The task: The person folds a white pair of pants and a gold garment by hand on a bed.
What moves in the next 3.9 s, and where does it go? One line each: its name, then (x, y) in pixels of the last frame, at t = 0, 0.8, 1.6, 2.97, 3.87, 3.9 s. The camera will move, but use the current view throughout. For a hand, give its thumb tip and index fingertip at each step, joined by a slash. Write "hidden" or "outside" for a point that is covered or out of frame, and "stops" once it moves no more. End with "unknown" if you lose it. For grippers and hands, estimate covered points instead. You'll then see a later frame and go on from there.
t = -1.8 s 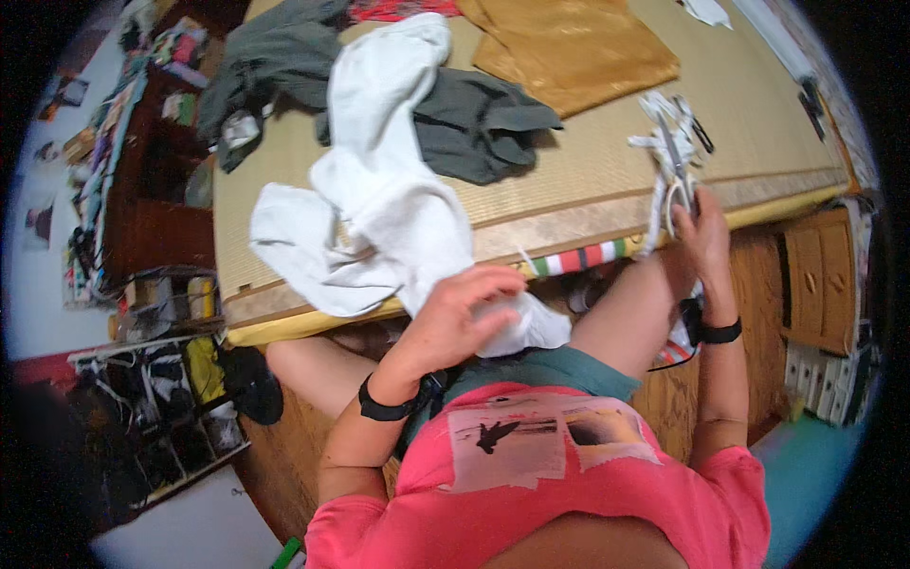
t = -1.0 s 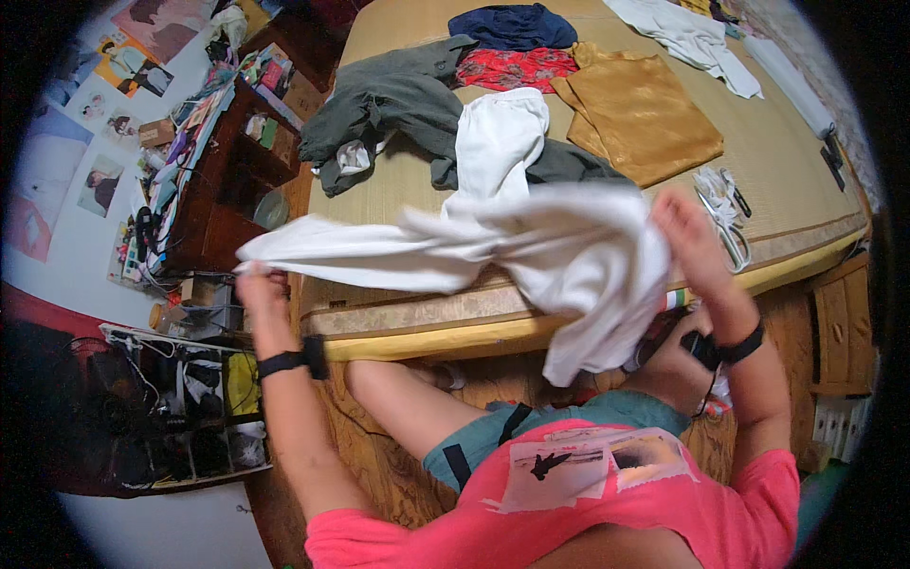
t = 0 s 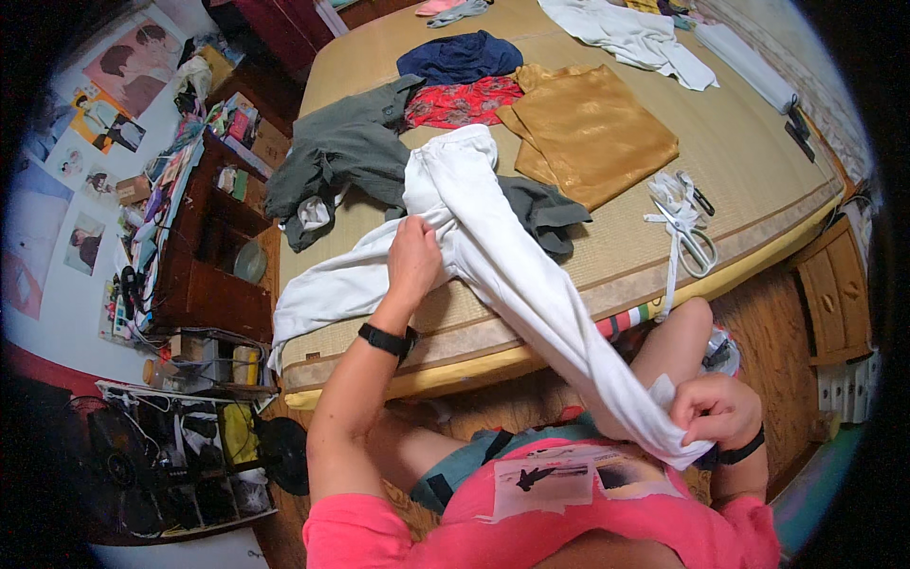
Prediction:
white pants: (469, 242) (400, 295) (416, 269) (444, 301) (460, 298) (460, 299)
left hand: (430, 236)/(430, 223) (337, 358)/(339, 346) (467, 384)/(454, 383) (411, 387)/(400, 384) (388, 424)/(377, 431) (387, 426)/(376, 434)
right hand: (679, 444)/(683, 428) (535, 360)/(541, 363) (475, 159)/(491, 151) (551, 238)/(538, 227) (550, 227)/(546, 221) (553, 229)/(549, 222)

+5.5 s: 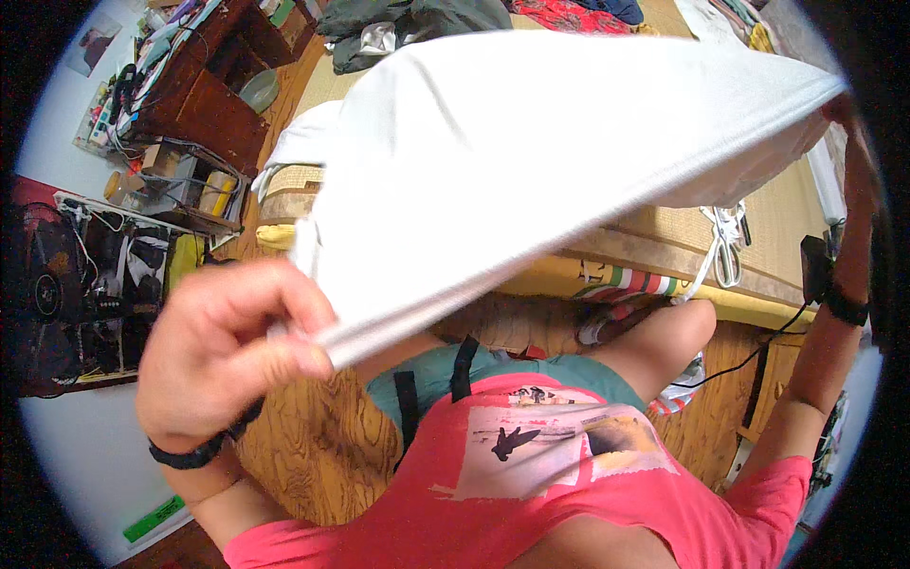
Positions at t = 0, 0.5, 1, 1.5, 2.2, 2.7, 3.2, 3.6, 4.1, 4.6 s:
white pants: (512, 156) (551, 191) (478, 21) (460, 130) (432, 130) (428, 137) (450, 127) (460, 132) (459, 135) (465, 122)
left hand: (323, 352)/(308, 334) (354, 299)/(350, 299) (194, 86)/(201, 58) (296, 215)/(293, 218) (379, 265)/(393, 261) (341, 213)/(347, 203) (336, 214)/(344, 201) (306, 210)/(312, 199) (258, 221)/(265, 210) (307, 295)/(312, 281)

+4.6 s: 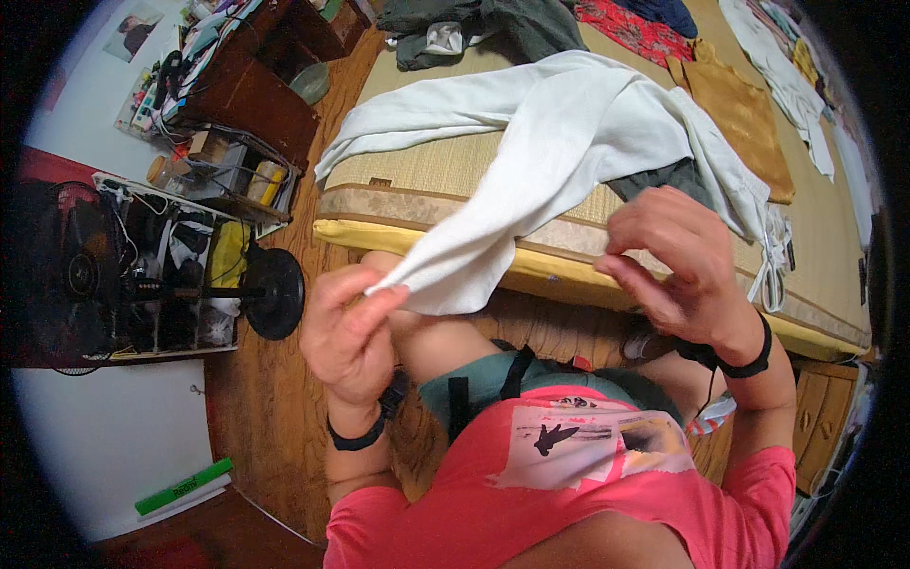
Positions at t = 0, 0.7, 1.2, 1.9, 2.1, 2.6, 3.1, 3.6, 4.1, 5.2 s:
white pants: (562, 135) (550, 130) (556, 141) (592, 148) (596, 153) (601, 162) (619, 161) (672, 192) (585, 155) (609, 144)
left hand: (386, 297)/(396, 284) (475, 274)/(452, 242) (504, 263)/(495, 241) (525, 264)/(519, 250) (522, 258)/(520, 251) (461, 294)/(456, 287) (470, 305)/(463, 298) (457, 401)/(449, 379) (246, 261)/(262, 250) (201, 215)/(207, 203)
right hand: (601, 263)/(619, 252) (481, 259)/(476, 245) (707, 91)/(691, 76) (776, 162)/(766, 154) (775, 160)/(764, 154) (809, 198)/(810, 197) (795, 204)/(795, 197) unknown

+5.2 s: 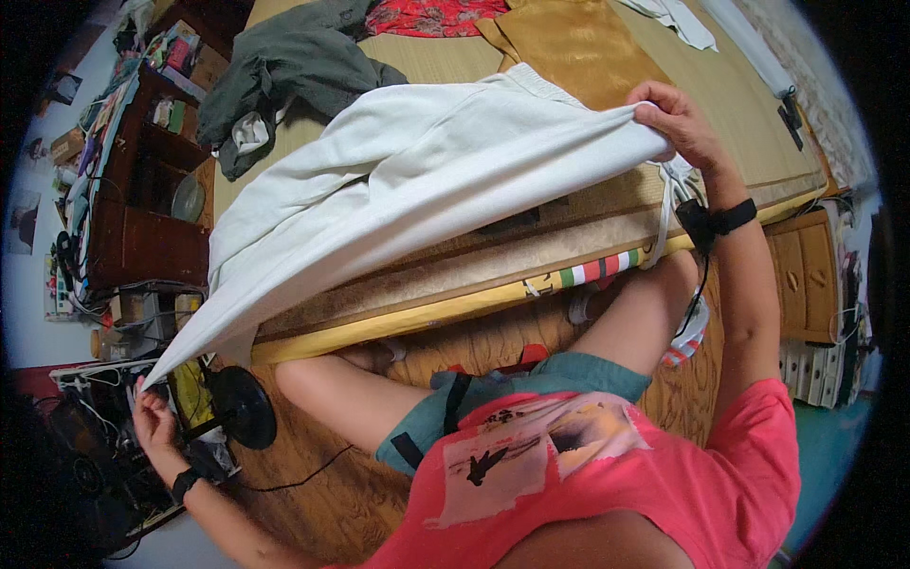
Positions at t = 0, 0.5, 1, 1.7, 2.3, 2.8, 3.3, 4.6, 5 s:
white pants: (419, 171) (422, 209) (414, 214) (409, 218) (414, 216) (412, 212) (411, 217) (357, 249) (290, 107)
left hand: (144, 388)/(144, 373) (188, 378)/(193, 373) (186, 375)/(192, 372) (186, 378)/(193, 373) (189, 378)/(194, 372) (189, 378)/(193, 373) (190, 381)/(194, 375) (103, 362)/(111, 360) (61, 392)/(62, 378)
right hand: (632, 111)/(628, 112) (584, 157)/(582, 143) (516, 190)/(519, 182) (522, 196)/(526, 186) (520, 194)/(522, 188) (515, 196)/(516, 193) (507, 199)/(509, 195) (586, 27)/(592, 31) outside

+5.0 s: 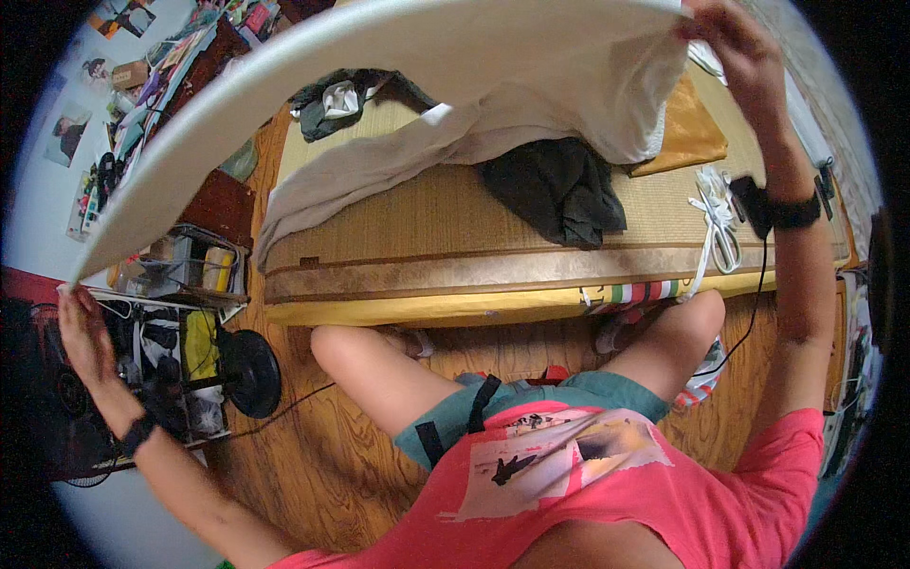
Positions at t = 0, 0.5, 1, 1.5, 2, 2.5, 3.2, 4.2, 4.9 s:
white pants: (441, 71) (443, 223) (445, 225) (447, 225) (450, 219) (450, 221) (439, 227) (470, 236) (490, 223)
left hand: (71, 297)/(76, 284) (245, 393)/(246, 390) (361, 318)/(360, 300) (391, 217)/(366, 183) (369, 177)/(360, 160) (367, 179)/(360, 176) (438, 339)/(440, 345) (251, 408)/(256, 399) (236, 424)/(237, 429)
right hand: (688, 35)/(684, 31) (608, 256)/(597, 246) (611, 268)/(600, 256) (615, 276)/(607, 264) (615, 275)/(606, 263) (613, 276)/(606, 264) (612, 268)/(606, 260) (601, 306)/(591, 293) (664, 215)/(659, 207)

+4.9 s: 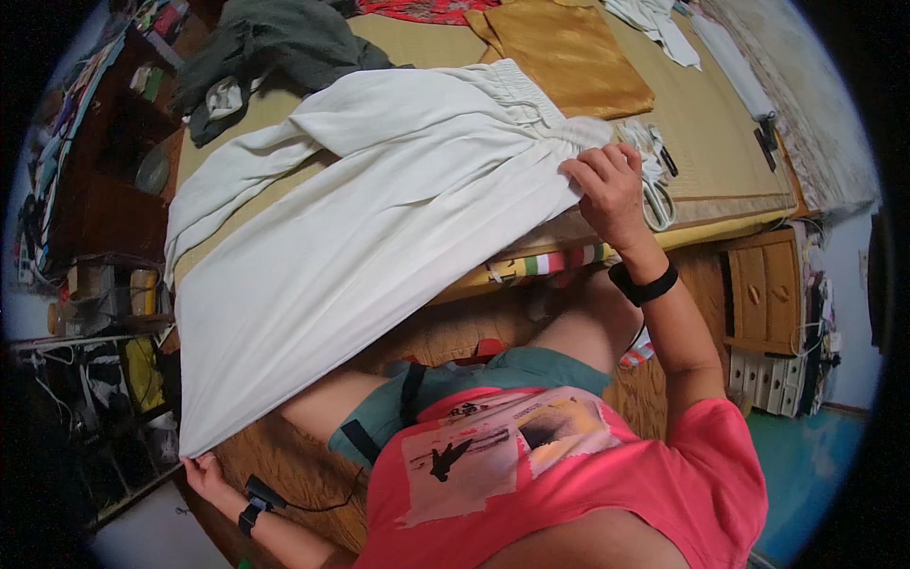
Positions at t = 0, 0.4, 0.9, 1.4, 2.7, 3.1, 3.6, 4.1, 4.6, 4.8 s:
white pants: (384, 206) (383, 215) (383, 220) (385, 211) (332, 216) (343, 213) (396, 309) (520, 266) (247, 94) (247, 94)
dark green pants: (299, 46) (299, 46) (299, 46) (299, 46) (299, 46) (299, 46) (299, 46) (299, 46) (299, 46) (365, 86)
left hand: (188, 452)/(192, 457) (191, 449)/(187, 441) (190, 442)/(184, 434) (199, 445)/(184, 435) (90, 318)/(94, 308) (229, 249)/(222, 237) (332, 324)/(279, 236) (341, 276)/(365, 258) (401, 213)/(392, 138) (427, 166)/(425, 118)
right hand: (578, 176)/(570, 168) (597, 203)/(600, 190) (598, 218)/(590, 197) (591, 223)/(581, 209) (553, 110)/(550, 107) (539, 145)/(542, 137) (768, 221)/(759, 203) (812, 77)/(792, 51) (514, 117)/(540, 73) (546, 100)/(560, 72)

